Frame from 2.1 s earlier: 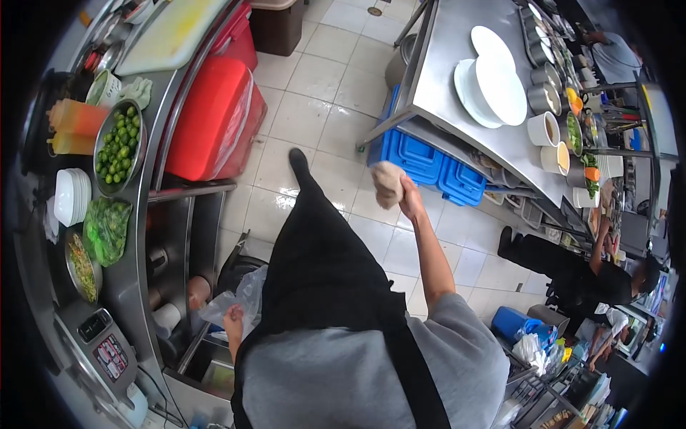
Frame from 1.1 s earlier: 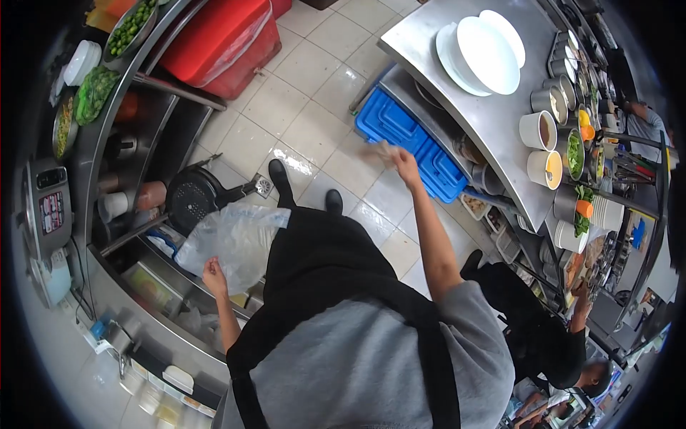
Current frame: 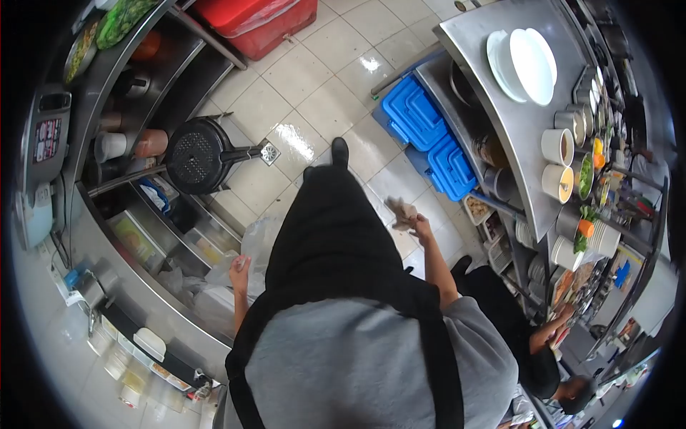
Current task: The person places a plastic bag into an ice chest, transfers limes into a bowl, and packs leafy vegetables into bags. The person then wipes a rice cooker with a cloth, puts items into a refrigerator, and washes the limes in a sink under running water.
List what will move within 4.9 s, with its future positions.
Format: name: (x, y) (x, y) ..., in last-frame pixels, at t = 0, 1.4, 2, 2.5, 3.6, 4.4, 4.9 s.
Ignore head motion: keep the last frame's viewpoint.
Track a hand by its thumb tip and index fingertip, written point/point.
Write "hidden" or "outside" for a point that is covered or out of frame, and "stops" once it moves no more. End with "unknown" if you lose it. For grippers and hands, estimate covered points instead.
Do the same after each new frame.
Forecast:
beige cloth: (402, 214) (318, 79) (100, 93) (81, 97) (84, 97) (59, 97) (59, 96)
clear plastic bag: (255, 255) (244, 250) (247, 262) (218, 235) (216, 228) stops
left hand: (249, 260)/(243, 257) (247, 288)/(243, 293) (258, 293)/(254, 297) (242, 260)/(240, 266) (235, 264)/(232, 271) (237, 261)/(234, 268) (238, 254)/(238, 262)
right hand: (410, 216)/(409, 216) (321, 64)/(323, 65) (95, 71)/(93, 73) (72, 90)/(70, 87) (76, 87)/(78, 82) unknown

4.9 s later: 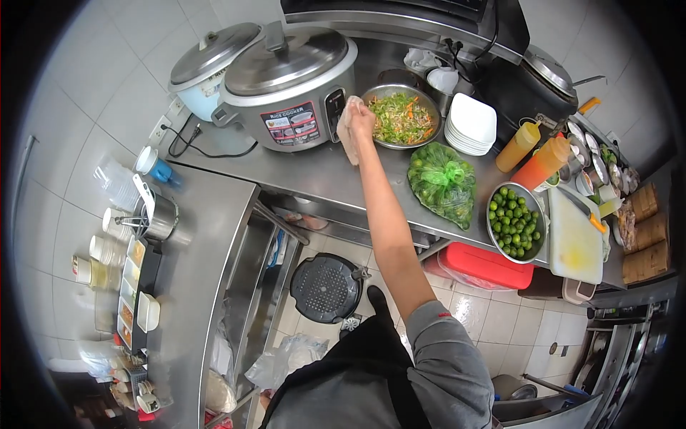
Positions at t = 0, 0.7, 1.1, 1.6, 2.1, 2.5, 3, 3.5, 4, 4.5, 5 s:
beige cloth: (347, 130) (364, 151) (358, 153) (338, 140) (343, 115) (340, 131) (413, 280) (458, 359) (456, 334) (408, 271) (375, 189)
clear plastic bag: (287, 359) (298, 345) (299, 348) hidden hidden hidden (286, 375) (284, 374) (289, 367) (289, 367) (291, 374)
right hand: (352, 107)/(353, 105) (370, 133)/(364, 124) (356, 134)/(354, 130) (348, 115)/(341, 117) (347, 98)/(343, 87) (345, 118)/(335, 103) (430, 292)/(423, 282) (469, 352)/(471, 346) (468, 342)/(469, 337) (441, 269)/(426, 271) (344, 174)/(355, 155)

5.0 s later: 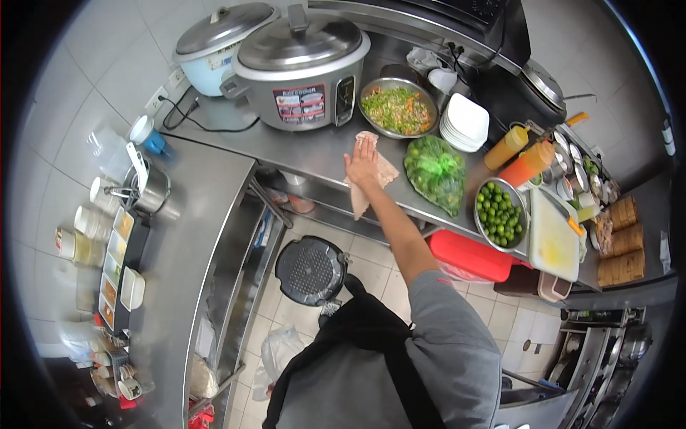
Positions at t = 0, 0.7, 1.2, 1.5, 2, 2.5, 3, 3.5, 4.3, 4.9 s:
beige cloth: (369, 175) (213, 209) (197, 219) stops
clear plastic bag: (277, 356) (291, 339) (286, 317) (306, 303) (325, 293) (304, 317) (311, 291) (332, 278) (314, 314) (208, 412)
green bag of limes: (435, 173) (435, 173) (435, 173) (435, 173) (435, 173) (435, 173) (433, 174) (423, 183) (255, 294) (248, 377)
left hand: (279, 380)/(276, 381) (277, 368)/(274, 370) (256, 333)/(254, 330) (269, 325)/(261, 322) (283, 340)/(284, 332) (266, 361)/(242, 330) (299, 331)/(273, 303) (310, 318)/(293, 291) (256, 347)/(247, 325) outside/(164, 412)
right hand: (344, 156)/(357, 140) (203, 182)/(188, 180) (285, 291)/(272, 286) (301, 275)/(296, 266) (346, 260)/(337, 252) (352, 300)/(335, 290) (433, 161)/(448, 146) (445, 162)/(445, 158) (252, 303)/(249, 299) (216, 401)/(213, 400)

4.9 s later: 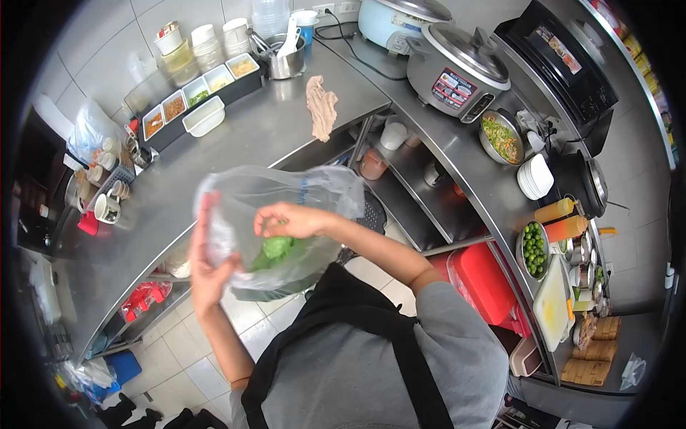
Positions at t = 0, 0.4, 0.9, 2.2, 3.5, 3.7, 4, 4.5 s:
clear plastic bag: (279, 228) (215, 115) (222, 105) (222, 140) (241, 135) (242, 136) (239, 139) (238, 147)
green bag of limes: (277, 257) (210, 159) (240, 154) stops
left hand: (235, 258)/(205, 198) (164, 138)/(146, 96) (176, 125)/(176, 99) (217, 174)/(215, 142) (234, 126)/(240, 117) (233, 126)/(242, 118) (231, 131)/(245, 119) (241, 130)/(235, 127)
right hand: (266, 238)/(262, 236) (217, 117)/(217, 114) (268, 105)/(270, 84) (136, 149)/(139, 143) (229, 126)/(203, 133) (243, 121)/(215, 118) (238, 107)/(239, 102) (255, 106)/(259, 101)

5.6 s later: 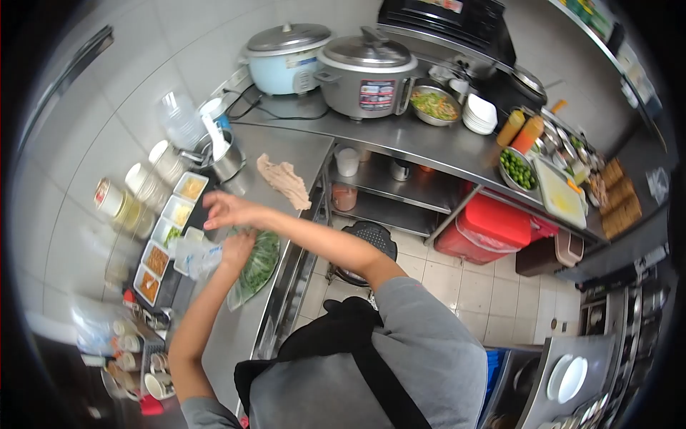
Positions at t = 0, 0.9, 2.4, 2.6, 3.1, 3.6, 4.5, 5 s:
beige cloth: (284, 180) (284, 180) (284, 180) (284, 180) (284, 180) (284, 180) (450, 252) (511, 202)
clear plastic bag: (242, 266) (253, 254) (255, 254) (252, 259) (255, 257) (252, 264) (306, 316) (356, 381)
green bag of limes: (257, 268) (261, 260) (264, 254) (262, 257) (265, 252) (262, 263) (298, 316) (349, 383)
left hand: (247, 241)/(247, 234) (229, 228)/(230, 221) (237, 225)/(243, 226) (234, 226)/(240, 227) (247, 236)/(242, 223) (252, 239)/(241, 227) (297, 314)/(284, 322) (334, 385)/(339, 392)
right hand: (209, 238)/(209, 226) (232, 239)/(235, 212) (244, 223)/(243, 216) (241, 232)/(240, 222) (246, 235)/(248, 229) (237, 238)/(241, 237) (455, 245)/(453, 244) (520, 185)/(511, 189)

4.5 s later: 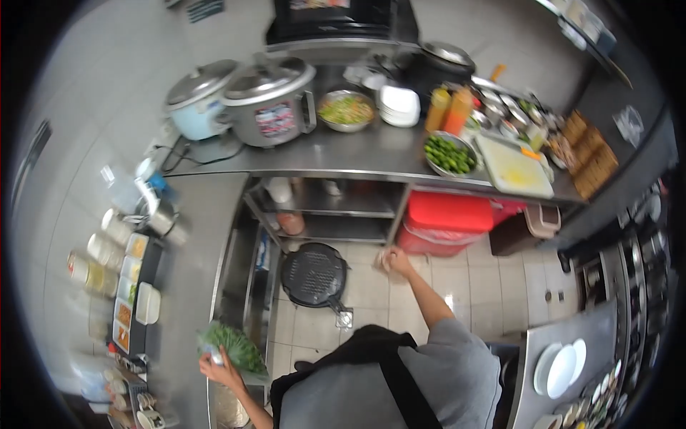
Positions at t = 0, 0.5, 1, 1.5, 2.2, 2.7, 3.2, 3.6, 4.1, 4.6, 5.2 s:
beige cloth: (386, 262) (447, 192) (386, 286) (311, 375) outside outside outside outside hidden hidden hidden
clear plastic bag: (232, 350) (310, 404) outside outside outside outside outside outside outside hidden hidden
green bag of limes: (236, 350) (314, 404) outside outside hidden hidden outside outside outside hidden hidden
metal bowl of limes: (450, 153) (448, 154) (366, 266) (253, 390) outside outside outside hidden hidden hidden hidden
left hand: (220, 349)/(215, 356) (288, 409)/(296, 415) outside outside outside outside outside outside outside unknown
right hand: (386, 255)/(385, 253) (452, 171)/(442, 178) (370, 253)/(365, 259) (288, 376)/(286, 378) outside outside outside outside unknown

